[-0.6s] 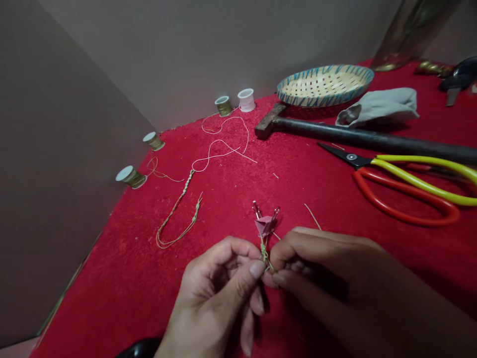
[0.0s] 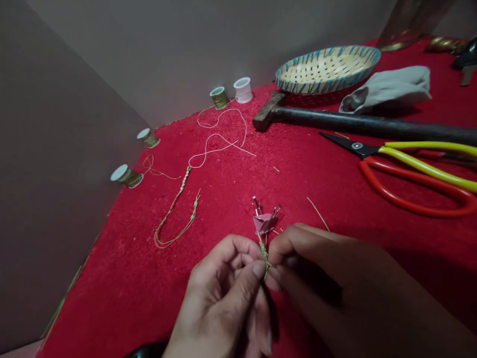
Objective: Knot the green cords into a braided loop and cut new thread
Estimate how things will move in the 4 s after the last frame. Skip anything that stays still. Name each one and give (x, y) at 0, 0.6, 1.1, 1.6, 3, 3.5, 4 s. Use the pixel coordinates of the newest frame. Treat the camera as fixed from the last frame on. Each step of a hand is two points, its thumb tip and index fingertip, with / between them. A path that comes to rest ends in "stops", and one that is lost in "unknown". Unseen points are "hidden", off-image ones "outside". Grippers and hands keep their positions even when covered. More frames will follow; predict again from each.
right hand: (282, 257)/(276, 279) (285, 258)/(269, 266) (268, 248)/(254, 264) (269, 256)/(259, 281) (282, 271)/(275, 286) (266, 270)/(266, 279) (271, 267)/(275, 283)

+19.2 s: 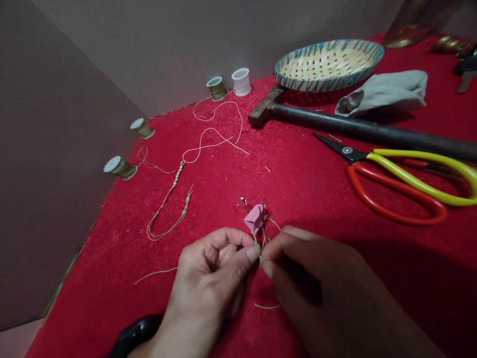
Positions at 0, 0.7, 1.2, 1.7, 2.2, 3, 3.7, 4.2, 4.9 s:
green braided cords: (260, 251) (253, 250) (250, 249) (251, 250) (251, 248) (250, 248) (250, 250) (246, 253) (247, 256)
pink binder clip: (255, 218) (253, 222) (251, 220) (251, 220) (252, 219) (251, 221) (249, 225) (247, 227) (244, 237)
left hand: (266, 242)/(253, 256) (258, 242)/(248, 258) (249, 247)/(246, 258) (263, 242)/(249, 257) (261, 243)/(247, 256) (256, 245)/(247, 259) (260, 247)/(250, 262) (257, 246)/(247, 262) (256, 251)/(248, 266)
right hand: (278, 261)/(272, 285) (269, 262)/(268, 281) (270, 261)/(262, 289) (265, 237)/(255, 243) (266, 240)/(260, 262) (283, 236)/(262, 239) (262, 259)/(265, 273) (241, 273)/(257, 264) (248, 266)/(258, 267)

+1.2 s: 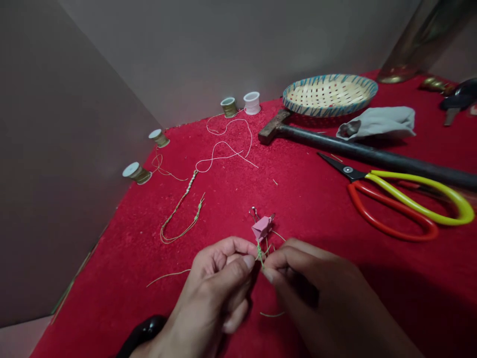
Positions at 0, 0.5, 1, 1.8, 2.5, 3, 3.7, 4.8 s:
pink binder clip: (262, 228) (262, 227) (263, 227) (262, 228) (261, 231) (260, 232) (258, 241) (258, 242)
left hand: (261, 251)/(258, 262) (274, 247)/(260, 261) (273, 248)/(257, 261) (268, 249)/(258, 263) (272, 251)/(261, 266) (270, 250)/(259, 265) (269, 253)/(260, 269) (270, 257)/(259, 269)
right hand: (278, 267)/(271, 294) (276, 243)/(265, 249) (276, 246)/(270, 267) (292, 243)/(272, 245) (273, 262)/(275, 276) (257, 271)/(269, 267) (261, 267)/(270, 269) (266, 268)/(269, 275)

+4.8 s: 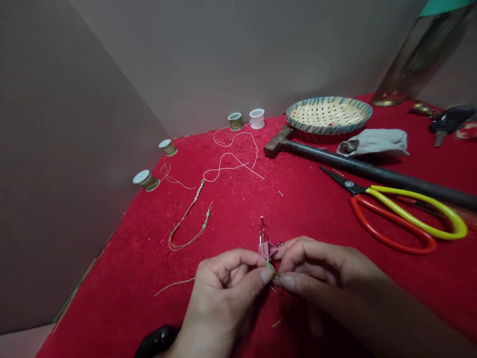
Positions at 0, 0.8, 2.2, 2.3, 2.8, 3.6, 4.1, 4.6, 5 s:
green braided cords: (270, 267) (273, 252) (275, 259) (275, 258) (272, 256) (276, 260) stops
pink binder clip: (268, 250) (264, 234) (268, 239) stops
left hand: (281, 264)/(270, 277) (279, 253)/(286, 272) (283, 253)/(270, 270) (282, 251)/(271, 268) (278, 250)/(271, 265) (282, 273)/(268, 297) (268, 261)/(265, 283) (274, 272)/(266, 282) (281, 279)/(285, 293)
right hand: (276, 276)/(280, 283) (269, 247)/(282, 255) (282, 259)/(286, 275) (276, 264)/(285, 283) (271, 269)/(276, 276) (278, 269)/(281, 279) (279, 263)/(280, 259) (279, 265)/(280, 259) (284, 267)/(286, 262)

